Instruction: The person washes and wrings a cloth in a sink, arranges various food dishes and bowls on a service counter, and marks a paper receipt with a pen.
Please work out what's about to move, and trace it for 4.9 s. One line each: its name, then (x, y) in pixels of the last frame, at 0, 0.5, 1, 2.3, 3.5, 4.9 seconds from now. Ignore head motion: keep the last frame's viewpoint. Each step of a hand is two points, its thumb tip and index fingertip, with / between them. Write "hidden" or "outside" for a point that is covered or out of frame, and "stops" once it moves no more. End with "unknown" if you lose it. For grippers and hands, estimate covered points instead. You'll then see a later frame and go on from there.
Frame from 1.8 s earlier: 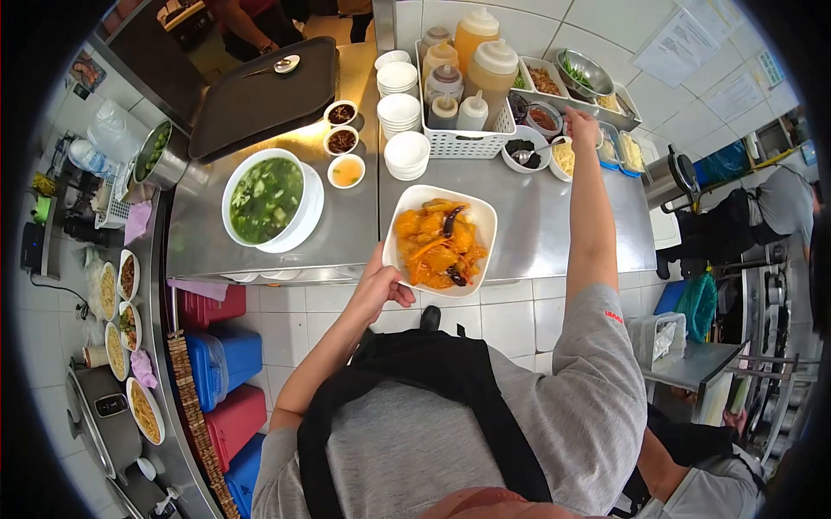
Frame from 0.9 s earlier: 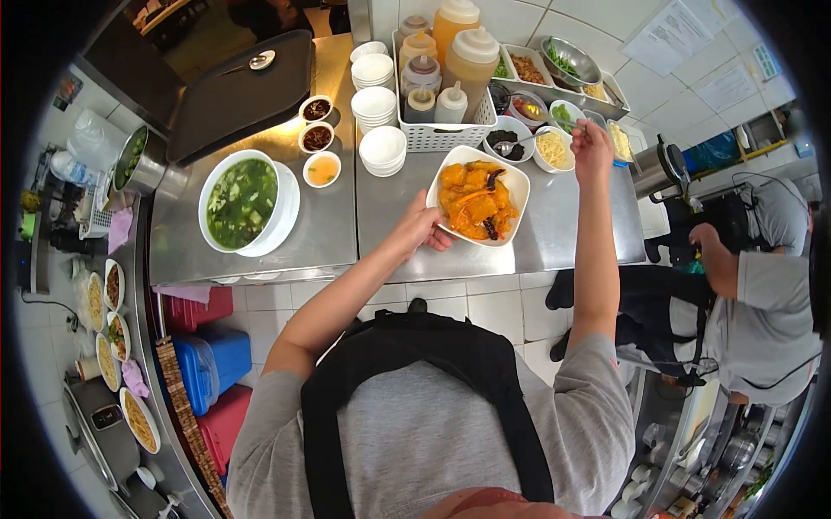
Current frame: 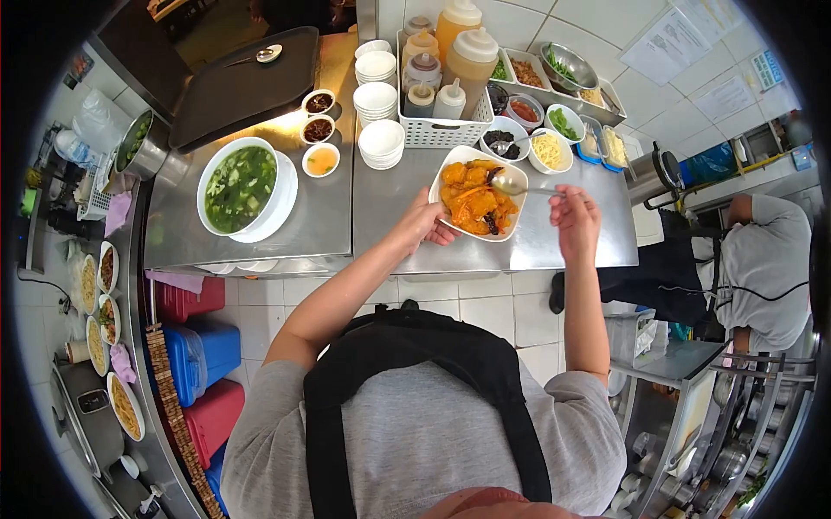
square white dish of orange glazed food: (478, 195) (482, 188) (468, 186) (536, 178) (536, 165) (524, 173)
metal sauce spoon: (527, 189) (537, 125) (545, 120) (545, 120) (545, 120) hidden
shallow steel bowl of greens: (567, 67) (567, 67) (592, 74) (609, 88) stops
left hand: (440, 212)/(443, 195) (436, 211)/(438, 188) (420, 210)/(424, 186) (494, 208)/(486, 185) (500, 192)/(493, 172) (494, 205)/(479, 186)
right hand: (575, 186)/(562, 185) (557, 116)/(558, 116) (592, 83)/(601, 89) (577, 81)/(575, 77) (587, 86)/(585, 86) (588, 87)/(586, 81)

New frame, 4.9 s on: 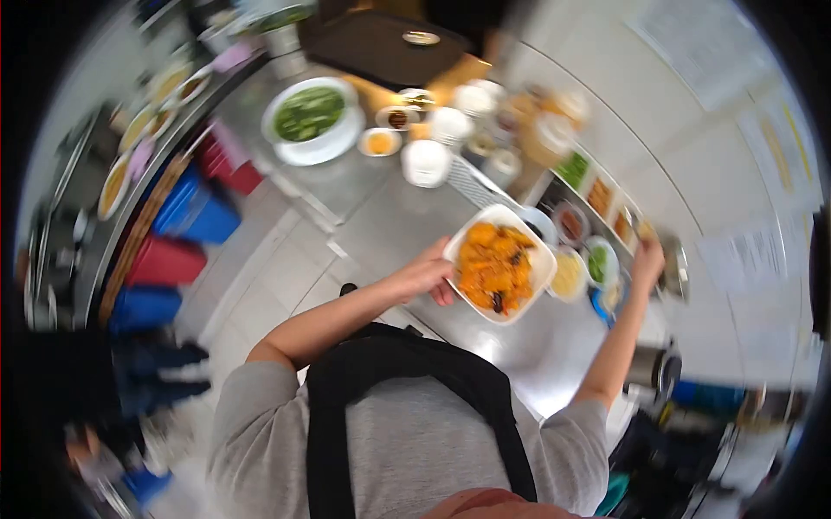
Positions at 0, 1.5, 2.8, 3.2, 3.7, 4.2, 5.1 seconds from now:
square white dish of orange glazed food: (497, 265) (239, 141) (296, 88) stops
small squeeze bottle of dark sauce: hidden (572, 201) (422, 120) (412, 137) (607, 199) (572, 173) hidden
white dish of brown stir-fried meat: (192, 87) (192, 87) (192, 87) (192, 87) (192, 87) (192, 87) (237, 81)
white dish of stir-fry with green vegetables: (161, 121) (161, 121) (161, 121) (161, 121) (161, 121) (161, 121) (200, 98)
left hand: (451, 271)/(458, 251) (233, 182)/(237, 173) (242, 147)/(248, 145) (259, 135)/(267, 132) (250, 152)/(256, 151) (207, 173)/(210, 171) (209, 141)/(200, 139)
right hand: (642, 244)/(645, 239) (555, 199)/(577, 206) (412, 126)/(418, 117) (399, 141)/(413, 131) (582, 203)/(599, 209) (568, 160)/(589, 172) (266, 89)/(266, 88)

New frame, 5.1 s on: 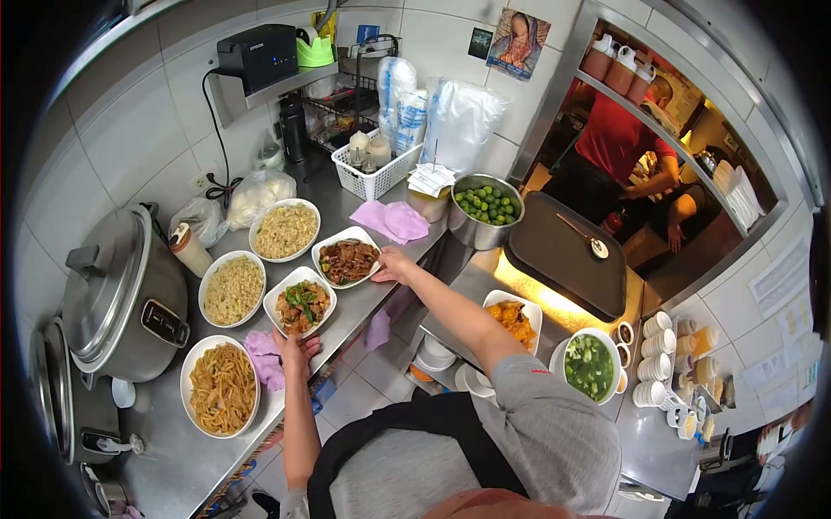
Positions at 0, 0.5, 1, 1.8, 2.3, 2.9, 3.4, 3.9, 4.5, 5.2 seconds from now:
square white dish of orange glazed food: (513, 322) (513, 322) (513, 322) (513, 322) (537, 284) (526, 228) stops
white dish of brown stir-fried meat: (347, 258) (438, 270) (574, 224) (542, 214) stops
white dish of stir-fry with green vegetables: (300, 304) (343, 305) (541, 256) (535, 245) stops
round white plate of fried noodles: (221, 387) (221, 387) (221, 387) (221, 387) (221, 387) (221, 387) (228, 381) (223, 390) (238, 366) (287, 389)
white bowl of fried rice: (284, 230) (284, 230) (284, 230) (284, 230) (284, 230) (284, 230) (284, 230) (298, 226) (389, 274) (394, 270)
left hand: (298, 334)/(280, 321) (318, 340)/(304, 317) (514, 262)/(512, 245) (463, 265)/(466, 259) (374, 315)/(382, 299) (314, 387)/(320, 382) (247, 429)/(238, 417) (234, 447)/(230, 432) (233, 426)/(221, 405) (219, 405)/(242, 368)
right hand: (377, 261)/(374, 255) (471, 262)/(462, 261) (591, 240)/(587, 239) (564, 268)/(558, 266) (570, 300)/(561, 291) (595, 274)/(601, 283) (395, 275)/(389, 261) (314, 237)/(323, 236) (417, 302)/(417, 291) (375, 421)/(367, 419)

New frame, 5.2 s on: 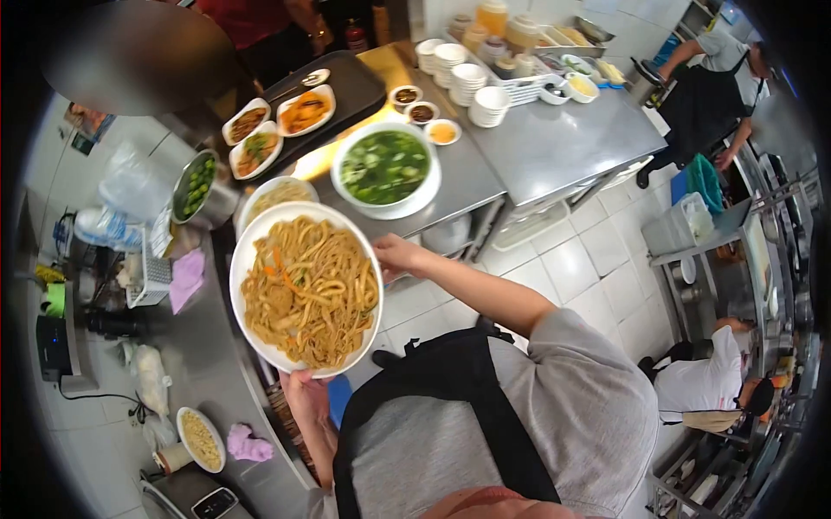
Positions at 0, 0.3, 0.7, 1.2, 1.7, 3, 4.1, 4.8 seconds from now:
round white plate of fried noodles: (308, 289) (496, 207) (552, 168) (558, 142) stops
left hand: (305, 370)/(285, 340) (460, 263)/(452, 236) (528, 193)/(514, 175) (508, 157)/(496, 152) (538, 199)/(525, 195) (541, 195)/(533, 189) (561, 188)/(553, 185) (573, 177)/(543, 174)
right hand: (362, 248)/(363, 262) (593, 196)/(586, 211) (632, 137)/(627, 134) (538, 37)/(531, 33) (512, 40)/(509, 43) (574, 43)/(566, 36) (541, 37)/(536, 34) (583, 120)/(575, 117)

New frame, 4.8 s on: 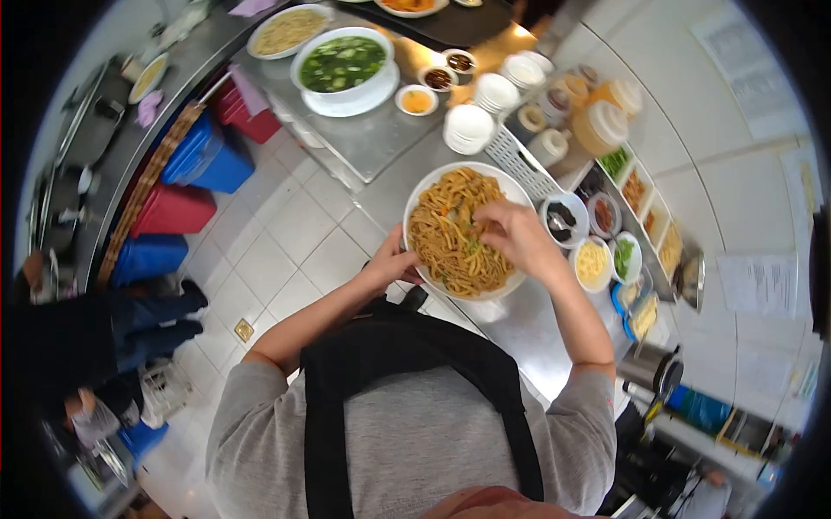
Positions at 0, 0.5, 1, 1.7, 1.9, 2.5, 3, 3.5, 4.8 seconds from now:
round white plate of fried noodles: (467, 231) (373, 217) (195, 175) (158, 123) (180, 90) (206, 59) stops
white bowl of fried rice: (290, 31) (290, 31) (290, 31) (290, 31) (290, 31) (290, 31) (290, 31) (290, 31) (320, 53)
white bowl of fried rice: (148, 78) (148, 78) (148, 78) (148, 78) (148, 78) (148, 78) (148, 78) (159, 76) (280, 10)
crumpled purple cloth: (149, 106) (149, 106) (149, 106) (204, 55) (237, 25) (254, 18) stops
left hand: (418, 255)/(414, 222) (317, 259)/(319, 224) (166, 220)/(168, 199) (143, 157)/(143, 154) (160, 118)/(164, 114) (188, 77)/(191, 78) (159, 91)/(162, 99) (159, 92)/(163, 91) (258, 32)/(273, 27)
right hand: (489, 233)/(484, 218) (349, 225)/(325, 196) (192, 99)/(190, 64) (199, 60)/(197, 55) (229, 21)/(230, 11) unknown

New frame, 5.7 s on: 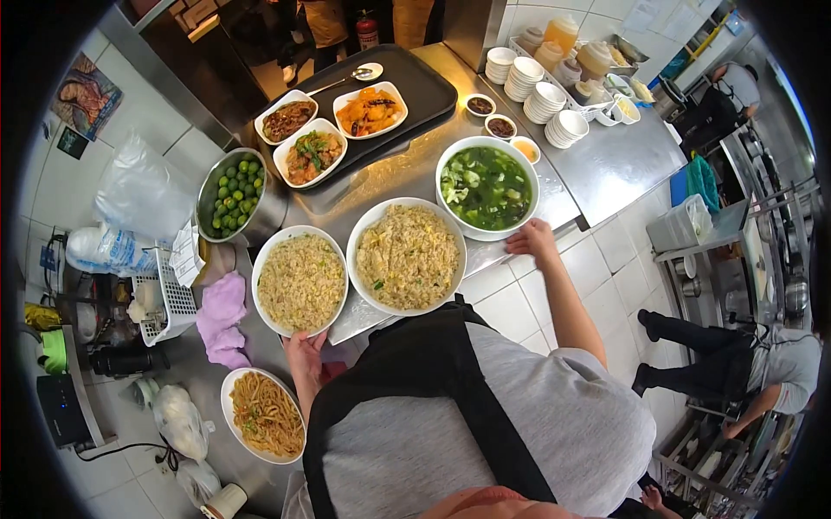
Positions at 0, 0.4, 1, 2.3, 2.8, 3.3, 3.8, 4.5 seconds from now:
small white cup of dark chili sauce: (500, 127) (500, 127) (500, 127) (499, 113) stops
right hand: (525, 219)/(521, 224) (508, 124)/(518, 113) (476, 107)/(475, 81) (495, 126)/(501, 97) (518, 142)/(513, 110) (521, 154)/(518, 110) (538, 146)/(543, 131) (524, 206)/(518, 201)

